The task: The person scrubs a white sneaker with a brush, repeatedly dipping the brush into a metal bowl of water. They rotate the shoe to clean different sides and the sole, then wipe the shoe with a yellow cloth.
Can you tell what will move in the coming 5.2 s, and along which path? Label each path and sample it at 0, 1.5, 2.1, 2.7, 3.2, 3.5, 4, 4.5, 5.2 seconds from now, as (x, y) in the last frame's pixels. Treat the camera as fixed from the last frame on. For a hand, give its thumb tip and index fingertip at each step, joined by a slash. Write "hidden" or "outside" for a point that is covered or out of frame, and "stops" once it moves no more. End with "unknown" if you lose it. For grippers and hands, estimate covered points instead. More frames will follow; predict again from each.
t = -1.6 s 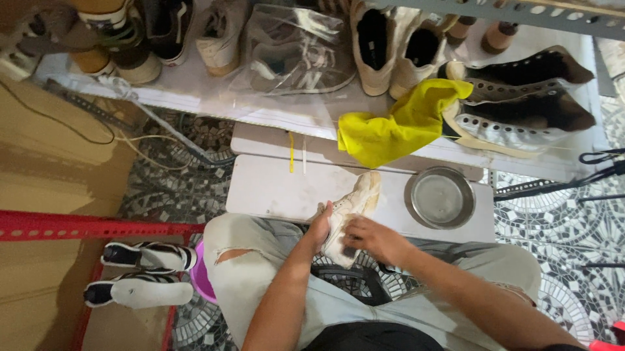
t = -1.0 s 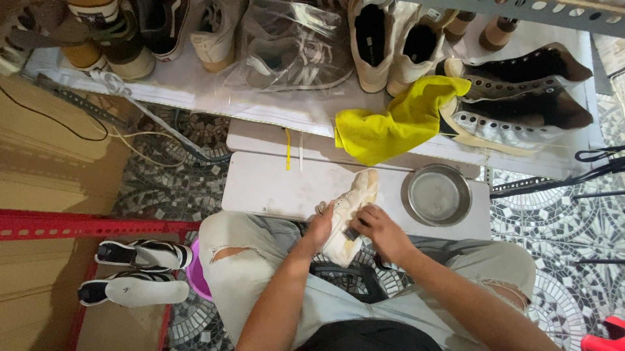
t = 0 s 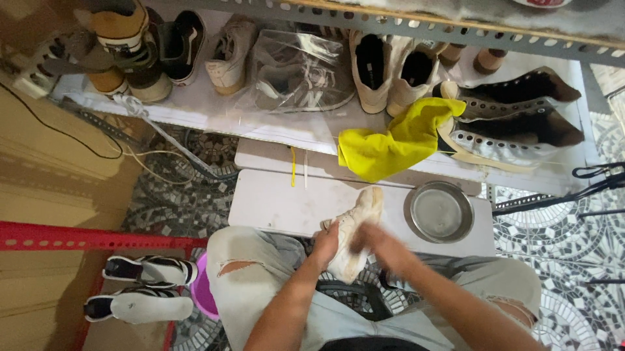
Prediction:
small dark scrubbing brush: (357, 243) (374, 223) (359, 255) (365, 230) (360, 241) (366, 226) (356, 246) (365, 213) (367, 226)
right hand: (366, 233)/(353, 246) (366, 228)/(379, 224) (367, 259)/(357, 246) (375, 224)/(363, 211) (365, 234)/(352, 237) (370, 227)/(362, 219) (367, 237)/(352, 249) (368, 220)/(367, 208) (362, 239)/(369, 238)

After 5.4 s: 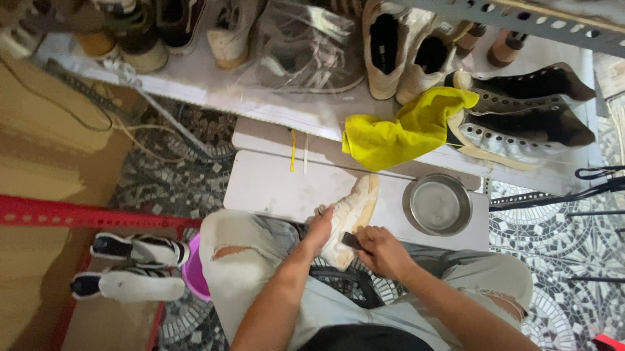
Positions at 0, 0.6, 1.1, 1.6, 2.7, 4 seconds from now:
white sneaker with tan sole edge: (349, 218) (347, 218) (345, 220) (349, 234) (373, 203) (347, 215)
small dark scrubbing brush: (353, 241) (366, 229) (365, 226) (379, 229) (444, 212) (389, 184)
left hand: (332, 201)/(328, 213) (331, 202)/(326, 213) (330, 206)/(344, 219) (335, 210)/(343, 222) (351, 224)/(349, 200) (356, 240)/(325, 199)
right hand: (354, 251)/(357, 245) (360, 237)/(366, 236) (359, 229)/(365, 227) (372, 231)/(376, 230) (445, 215)/(443, 205) (393, 190)/(390, 177)

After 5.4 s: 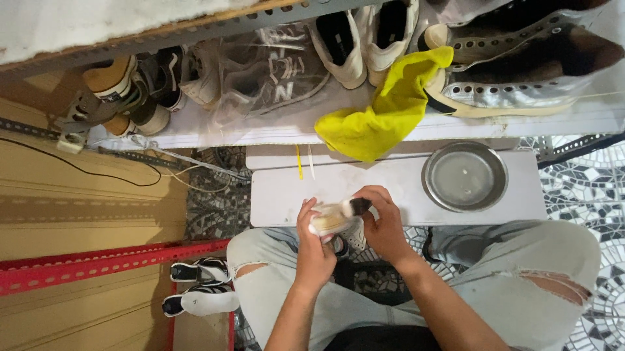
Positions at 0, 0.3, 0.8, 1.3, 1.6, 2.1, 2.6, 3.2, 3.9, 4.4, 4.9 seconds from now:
white sneaker with tan sole edge: (335, 222) (325, 221) (344, 219) (351, 218) (354, 218) (358, 223) (353, 223) (357, 218) (359, 221) (366, 223) (367, 222)
small dark scrubbing brush: (358, 206) (353, 210) (399, 186) (378, 213) (385, 210) (390, 207) (384, 212) (388, 203) (410, 191) (400, 206) (389, 197)
left hand: (325, 236)/(322, 215) (313, 231)/(309, 217) (319, 230)/(327, 206) (331, 237)/(341, 207) (328, 236)/(336, 208) (326, 243)/(338, 210) (320, 247)/(332, 214) (331, 242)/(335, 212) (321, 244)/(323, 212) (334, 252)/(336, 221) (348, 250)/(352, 221)
right hand: (366, 202)/(355, 197) (357, 211)/(351, 203) (399, 194)/(406, 177) (388, 219)/(378, 204) (393, 216)/(382, 201) (398, 218)/(389, 200) (393, 224)/(380, 206) (393, 213)/(386, 199) (408, 197)/(413, 190) (402, 203)/(404, 217) (391, 207)/(393, 193)

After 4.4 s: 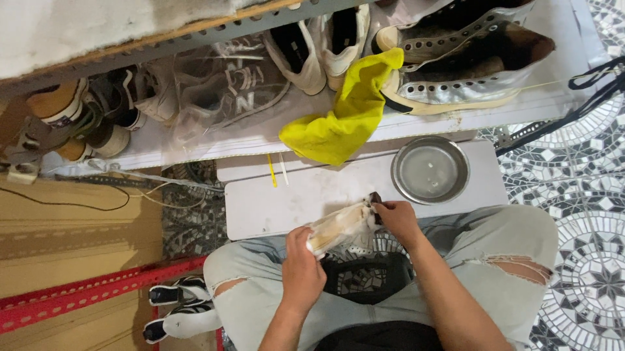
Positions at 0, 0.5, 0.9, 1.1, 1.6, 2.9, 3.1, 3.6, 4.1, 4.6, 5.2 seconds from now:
white sneaker with tan sole edge: (341, 229) (341, 228) (343, 227) (345, 230) (344, 225) (334, 228) (332, 229) stops
small dark scrubbing brush: (374, 208) (360, 201) (366, 207) (359, 204) (375, 202) (368, 205) (365, 206) (368, 203) (368, 206) (371, 204) (360, 210)
left hand: (312, 261)/(311, 230) (325, 257)/(326, 229) (328, 261)/(329, 228) (329, 254)/(331, 227) (322, 251)/(319, 222) (304, 259)/(307, 227) (300, 258)/(304, 226) (297, 251)/(302, 226) (291, 250)/(296, 226) (301, 245)/(303, 223) (309, 250)/(304, 226)
right hand: (375, 205)/(379, 218) (362, 211)/(364, 197) (377, 214)/(372, 200) (370, 212)/(365, 197) (387, 206)/(382, 195) (377, 210)/(368, 198) (374, 209)/(364, 199) (372, 205)/(367, 194) (373, 209)/(367, 198) (373, 208)/(370, 195) (366, 213)/(357, 201)

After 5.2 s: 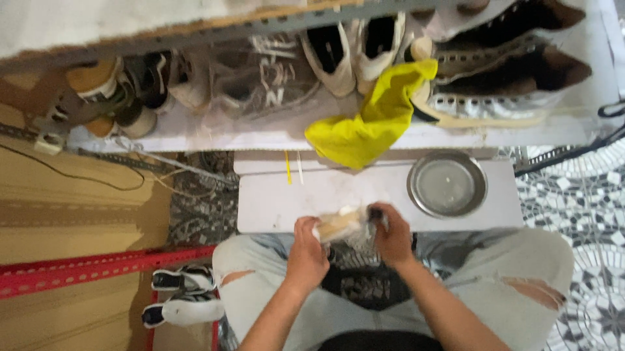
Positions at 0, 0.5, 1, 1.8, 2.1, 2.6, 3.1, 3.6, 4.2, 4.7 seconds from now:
small dark scrubbing brush: (374, 214) (369, 220) (365, 225) (357, 230) (364, 220) (370, 220) (368, 221) (363, 221) (374, 211) (376, 212)
left hand: (321, 248)/(319, 223) (324, 255)/(324, 222) (333, 251)/(331, 225) (329, 244)/(325, 222) (318, 243)/(313, 220) (309, 249)/(313, 222) (299, 238)/(309, 219) (300, 239)/(309, 221) (299, 238)/(304, 216) (302, 240)/(307, 216)
right hand: (379, 219)/(373, 206) (376, 230)/(369, 210) (373, 227)/(364, 216) (365, 226)/(351, 220) (372, 219)/(362, 211) (379, 226)/(368, 214) (374, 224)/(366, 209) (370, 223)/(358, 211) (377, 216)/(377, 205) (380, 214)/(378, 206)

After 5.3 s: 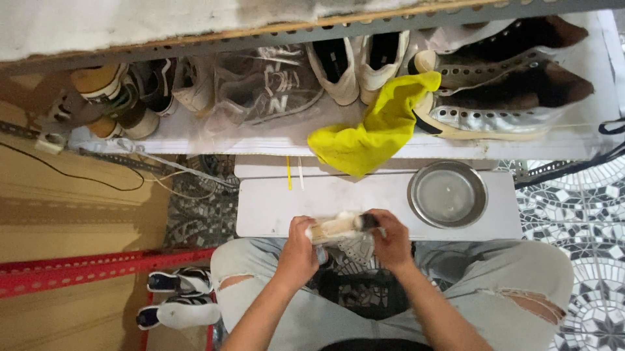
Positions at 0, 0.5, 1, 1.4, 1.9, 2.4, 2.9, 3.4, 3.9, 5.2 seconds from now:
white sneaker with tan sole edge: (338, 232) (342, 232) (355, 232) (361, 233) (361, 235) (362, 237) (355, 243) (344, 234) stops
small dark scrubbing brush: (368, 221) (379, 213) (388, 224) (386, 216) (394, 199) (383, 214) (383, 211) (374, 230) (377, 227) (381, 224)
left hand: (312, 247)/(317, 224) (308, 245)/(311, 224) (336, 250)/(331, 228) (347, 256)/(347, 237) (337, 256)/(347, 235) (337, 254)/(352, 235) (329, 255)/(336, 233) (329, 249)/(327, 227) (324, 248)/(321, 226) (308, 257)/(321, 228)
right hand: (372, 224)/(366, 216) (382, 220)/(381, 209) (391, 220)/(393, 225) (386, 213)/(386, 229) (395, 204)/(402, 190) (386, 223)/(383, 204) (380, 223)/(393, 209) (369, 235)/(382, 235) (375, 239)/(384, 222) (388, 234)/(377, 220)

